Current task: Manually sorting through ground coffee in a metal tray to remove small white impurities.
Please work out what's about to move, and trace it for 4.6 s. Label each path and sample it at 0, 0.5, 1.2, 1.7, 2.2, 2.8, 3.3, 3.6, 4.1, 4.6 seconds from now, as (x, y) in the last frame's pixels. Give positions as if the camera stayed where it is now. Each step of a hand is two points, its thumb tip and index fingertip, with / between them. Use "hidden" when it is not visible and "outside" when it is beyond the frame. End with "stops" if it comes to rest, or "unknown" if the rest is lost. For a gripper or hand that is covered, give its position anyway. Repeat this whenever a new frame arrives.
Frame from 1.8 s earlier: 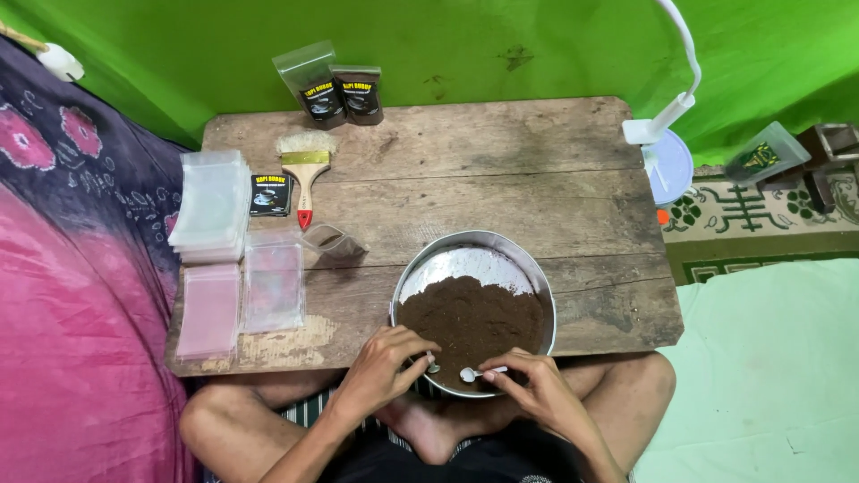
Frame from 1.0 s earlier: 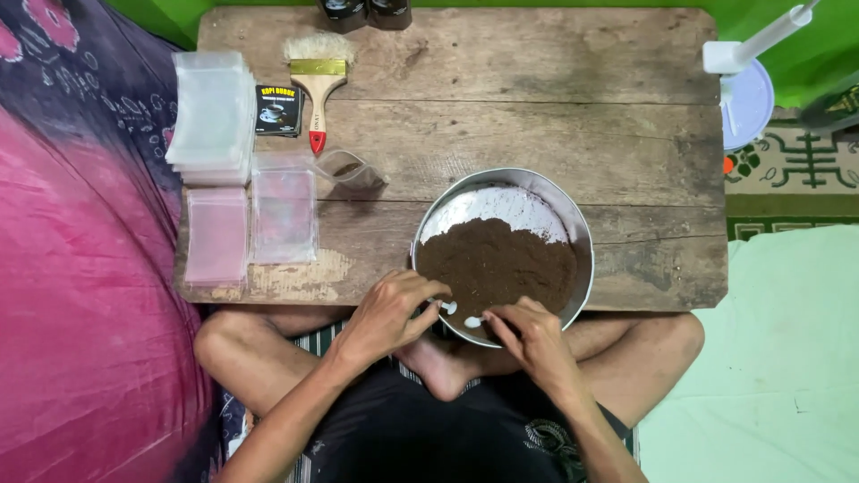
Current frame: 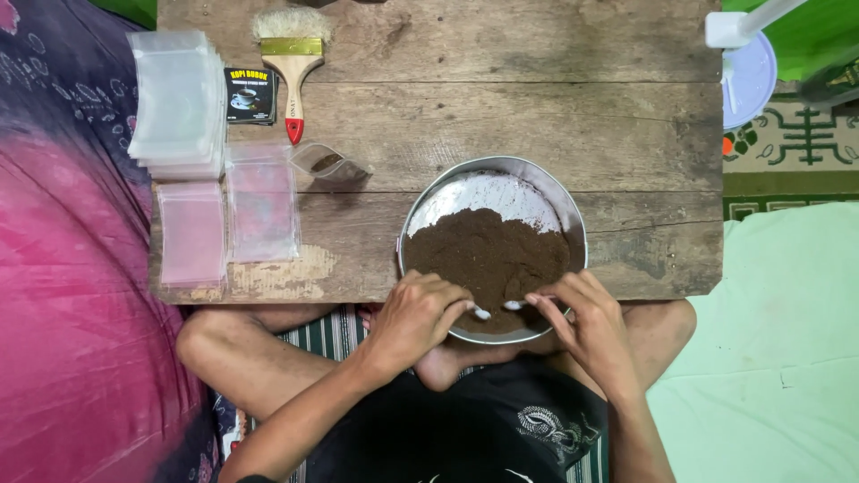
small white plastic spoon: (479, 311) (492, 328) (476, 322) (453, 307) (441, 295) (455, 300) (476, 312) (484, 312) (478, 308) (473, 302)
small white plastic spoon: (517, 305) (519, 327) (518, 321) (471, 309) (471, 303) (495, 300) (546, 294) (548, 294) (515, 311) (515, 304)
left hand: (466, 305)/(465, 306) (484, 319)/(482, 321) (463, 314)/(462, 316) (444, 291)/(441, 296) (438, 283)/(431, 287) (450, 290)/(446, 289) (469, 305)/(465, 306) (481, 304)/(473, 308) (474, 301)/(467, 306) (466, 302)/(469, 291)
right hand: (532, 301)/(534, 301) (525, 318)/(534, 321) (527, 314)/(534, 317) (480, 296)/(488, 297) (482, 299)/(495, 297) (501, 293)/(515, 295) (566, 304)/(568, 298) (554, 300)/(556, 300) (526, 319)/(528, 319) (524, 314)/(524, 305)

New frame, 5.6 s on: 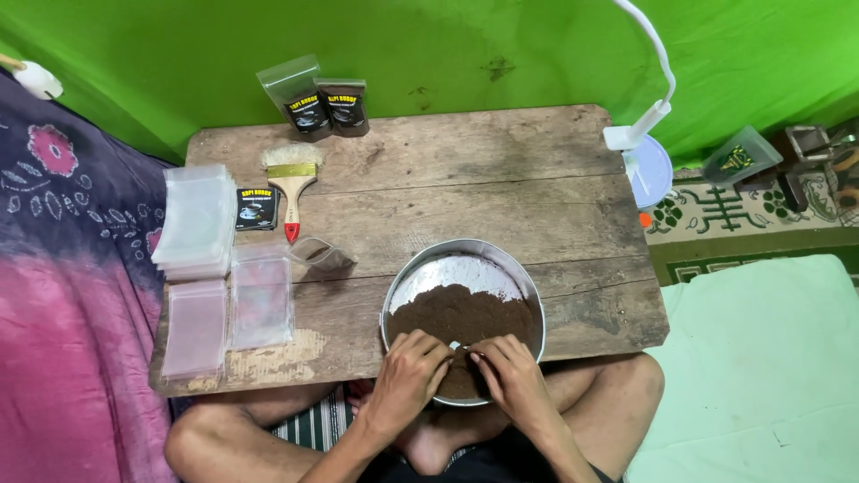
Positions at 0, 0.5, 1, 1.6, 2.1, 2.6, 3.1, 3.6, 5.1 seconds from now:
small white plastic spoon: (452, 347) (459, 346) (458, 344) (462, 352) (443, 351) (438, 351) (451, 344) (462, 340) (491, 340)
small white plastic spoon: (460, 346) (484, 341) (478, 340) (479, 342) (463, 343) (454, 342) (478, 344) (483, 339) (509, 334)
left hand: (444, 362)/(450, 351) (448, 359)/(456, 342) (447, 361)/(452, 344) (459, 355)/(463, 345) (439, 355)/(445, 342) (436, 352)/(439, 344) (448, 354)/(453, 349) (455, 353)/(460, 343) (484, 347)/(489, 339)
right hand: (477, 362)/(471, 349) (490, 349)/(491, 333) (486, 347)/(485, 331) (487, 353)/(481, 338) (473, 355)/(468, 338) (467, 354)/(460, 337) (491, 362)/(486, 339) (490, 347)/(488, 333) (519, 347)/(516, 331)

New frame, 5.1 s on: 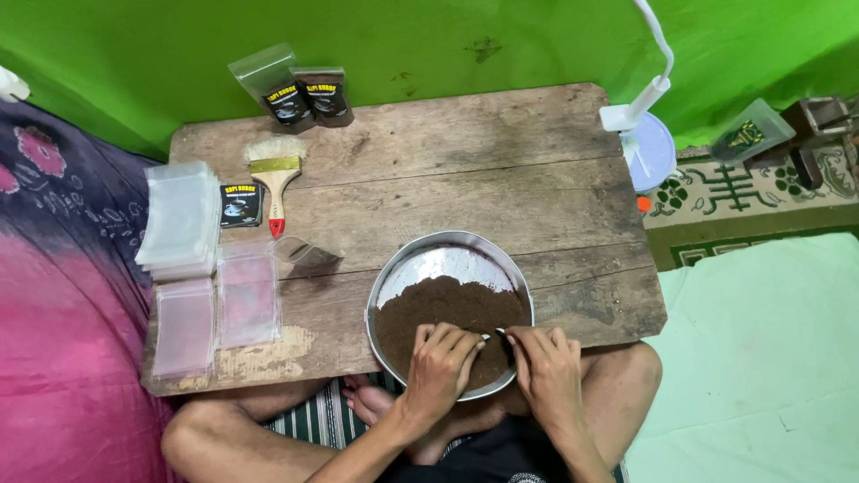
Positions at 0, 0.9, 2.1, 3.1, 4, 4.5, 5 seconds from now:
small white plastic spoon: (483, 338) (447, 346) (421, 343) (437, 357) (451, 350) (436, 342) (445, 342)
small white plastic spoon: (502, 331) (463, 342) (433, 346) (457, 355) (474, 341) (453, 336) (464, 333)
left hand: (476, 346)/(481, 337) (442, 348)/(442, 338) (419, 348)/(419, 347) (435, 368)/(437, 361) (449, 353)/(449, 353) (433, 344)/(433, 344) (444, 342)/(443, 344)
right hand: (513, 344)/(509, 328) (475, 356)/(471, 342) (442, 351)/(437, 347) (470, 368)/(464, 352) (483, 349)/(477, 343) (460, 343)/(455, 339) (473, 344)/(467, 338)

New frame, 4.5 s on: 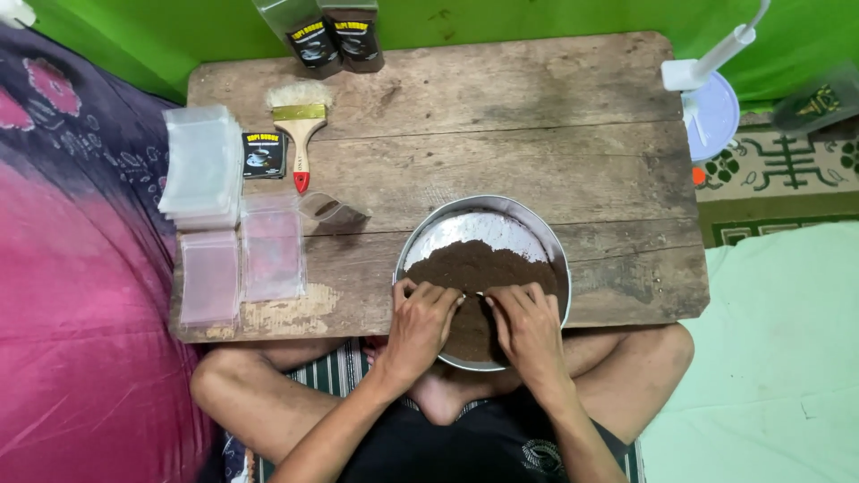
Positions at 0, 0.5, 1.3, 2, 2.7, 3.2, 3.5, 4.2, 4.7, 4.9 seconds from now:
small white plastic spoon: (462, 298) (472, 298) (499, 292) (507, 291) (462, 286) (446, 286) (446, 284) (470, 293) (469, 301) (476, 302)
small white plastic spoon: (482, 294) (494, 292) (517, 294) (529, 289) (494, 279) (460, 287) (466, 284) (482, 292) (494, 297) (499, 297)
left hand: (459, 299)/(459, 299) (471, 299)/(469, 300) (498, 300)/(499, 298) (503, 299)/(506, 289) (453, 296)/(459, 281) (440, 297)/(443, 283) (437, 296)/(442, 281) (461, 304)/(467, 292) (465, 305)/(467, 292) (468, 309)/(472, 294)
right hand: (488, 301)/(483, 296) (502, 303)/(496, 297) (522, 299)/(521, 296) (538, 299)/(539, 283) (502, 288)/(501, 275) (471, 295)/(469, 283) (476, 292)/(473, 282) (494, 301)/(492, 291) (506, 305)/(504, 294) (511, 307)/(510, 294)

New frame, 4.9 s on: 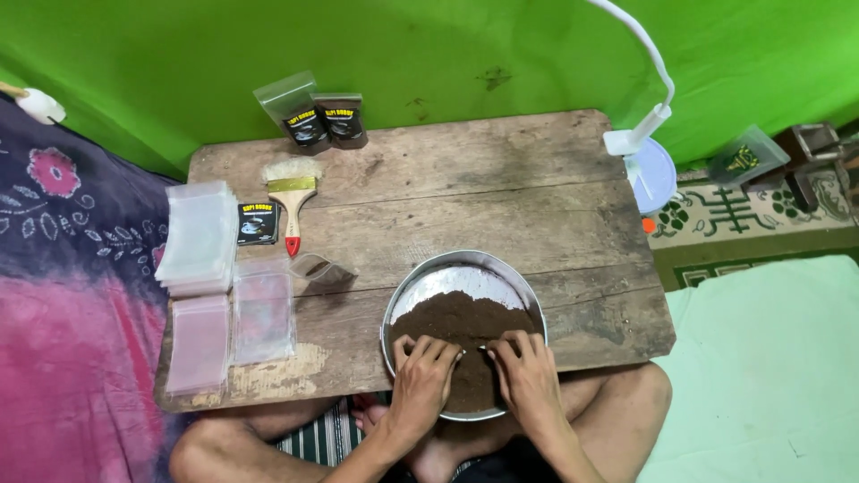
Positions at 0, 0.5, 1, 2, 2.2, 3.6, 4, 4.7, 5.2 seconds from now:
small white plastic spoon: (462, 353) (476, 346) (494, 348) (452, 348) (448, 348) (438, 312) (449, 304) (469, 332) (471, 323)
small white plastic spoon: (483, 347) (500, 339) (507, 340) (470, 349) (467, 351) (494, 315) (483, 307) (499, 331) (512, 323)
left hand: (454, 360)/(458, 345) (469, 351)/(472, 340) (488, 352)/(496, 339) (446, 359)/(449, 347) (443, 357)/(445, 345) (434, 327)/(439, 321) (447, 321)/(452, 317) (461, 343)/(468, 330) (464, 335)/(469, 322)
right hand: (495, 357)/(493, 344) (511, 351)/(508, 337) (518, 351)/(516, 338) (482, 358)/(477, 345) (478, 361)/(471, 347) (503, 328)/(498, 321) (487, 323)/(480, 316) (516, 353)/(508, 336) (522, 339)/(520, 323)

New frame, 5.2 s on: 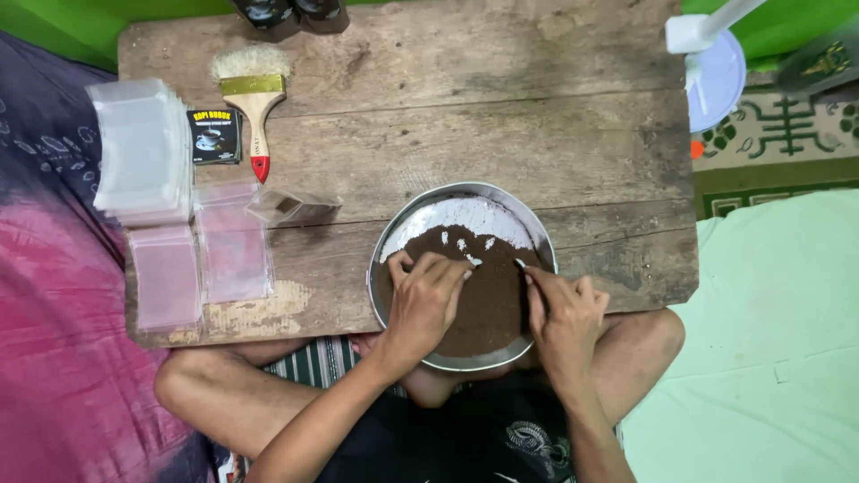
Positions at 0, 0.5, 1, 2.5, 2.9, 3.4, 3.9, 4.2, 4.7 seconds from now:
small white plastic spoon: (474, 264) (493, 267) (488, 276) (419, 264) (414, 266) (412, 292) (416, 295) (418, 271) (432, 290)
small white plastic spoon: (521, 264) (520, 269) (509, 279) (439, 271) (428, 277) (435, 300) (434, 251) (445, 286) (465, 263)
left hand: (464, 278)/(471, 263) (489, 269)/(493, 266) (473, 292)/(487, 279) (401, 290)/(415, 270) (407, 297)/(415, 280) (406, 313)/(414, 300) (424, 314)/(423, 307) (422, 292)/(423, 288) (438, 313)/(437, 304)
right hand: (531, 283)/(531, 265) (521, 289)/(516, 280) (516, 304)/(513, 285) (449, 293)/(443, 276) (443, 302)/(431, 280) (453, 324)/(442, 298) (444, 272)/(436, 262) (464, 312)/(450, 296) (480, 287)/(470, 273)

